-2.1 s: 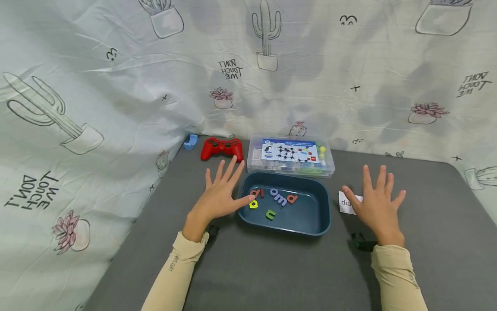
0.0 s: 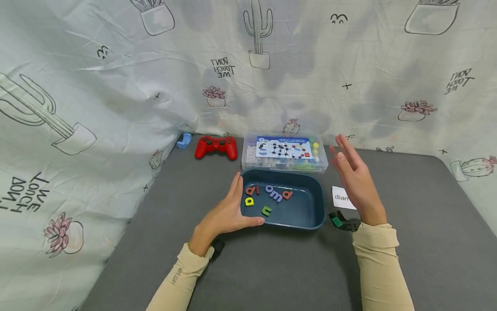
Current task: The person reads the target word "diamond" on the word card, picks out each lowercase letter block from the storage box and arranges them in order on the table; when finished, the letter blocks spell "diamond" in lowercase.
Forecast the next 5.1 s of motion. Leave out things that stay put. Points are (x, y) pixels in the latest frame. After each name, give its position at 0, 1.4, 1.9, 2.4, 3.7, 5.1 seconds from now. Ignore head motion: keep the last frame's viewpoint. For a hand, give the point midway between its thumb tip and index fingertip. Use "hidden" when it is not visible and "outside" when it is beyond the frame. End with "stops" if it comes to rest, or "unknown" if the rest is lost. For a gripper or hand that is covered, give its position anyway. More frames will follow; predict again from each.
red letter d block: (287, 194) (287, 194) (287, 194) (284, 200) (295, 189) (349, 173)
right hand: (337, 144) (279, 184) (279, 193) (280, 202) (290, 185) (349, 166)

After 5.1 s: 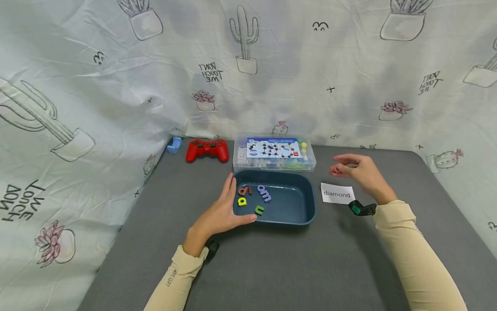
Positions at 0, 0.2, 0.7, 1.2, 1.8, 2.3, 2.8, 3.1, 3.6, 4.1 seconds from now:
red letter d block: (335, 171) (336, 173) (344, 197) (334, 209) (326, 209) stops
right hand: (334, 164) (337, 170) (341, 194) (333, 209) (330, 214) (330, 216) (336, 194) (334, 172) (319, 159) (295, 151)

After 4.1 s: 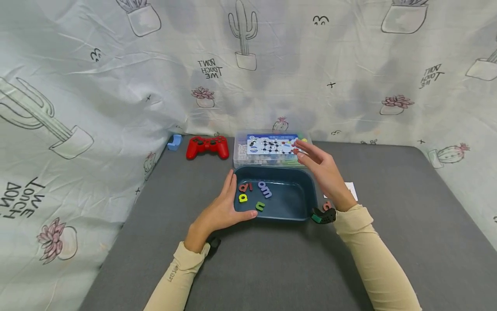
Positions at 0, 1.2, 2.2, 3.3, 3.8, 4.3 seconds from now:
right hand: (296, 147) (249, 164) (243, 181) (246, 193) stops

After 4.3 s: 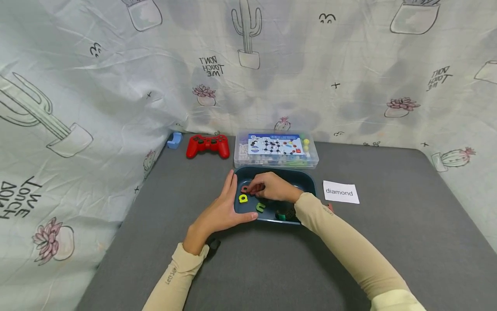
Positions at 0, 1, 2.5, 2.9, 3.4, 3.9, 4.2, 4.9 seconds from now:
red letter i block: (250, 190) (251, 185) (274, 182) (278, 180) (279, 179) (286, 179) (292, 177) (299, 178)
right hand: (248, 194) (249, 185) (270, 182) (276, 179) (276, 176) (283, 176) (290, 176) (297, 178)

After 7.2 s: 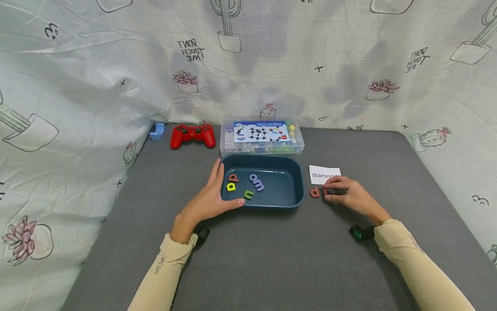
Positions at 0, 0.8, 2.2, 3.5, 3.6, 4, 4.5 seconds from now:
right hand: (323, 194) (322, 194) (320, 195) (320, 194) (320, 195) (320, 195) (325, 180)

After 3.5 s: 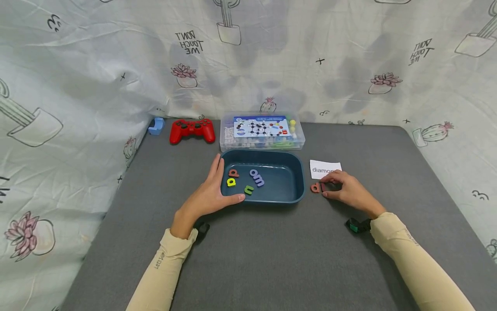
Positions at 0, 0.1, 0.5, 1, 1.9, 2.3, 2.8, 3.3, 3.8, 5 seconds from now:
right hand: (321, 190) (321, 190) (321, 190) (326, 176) (311, 148) (297, 141) (274, 137) (254, 138) (238, 145) (229, 168)

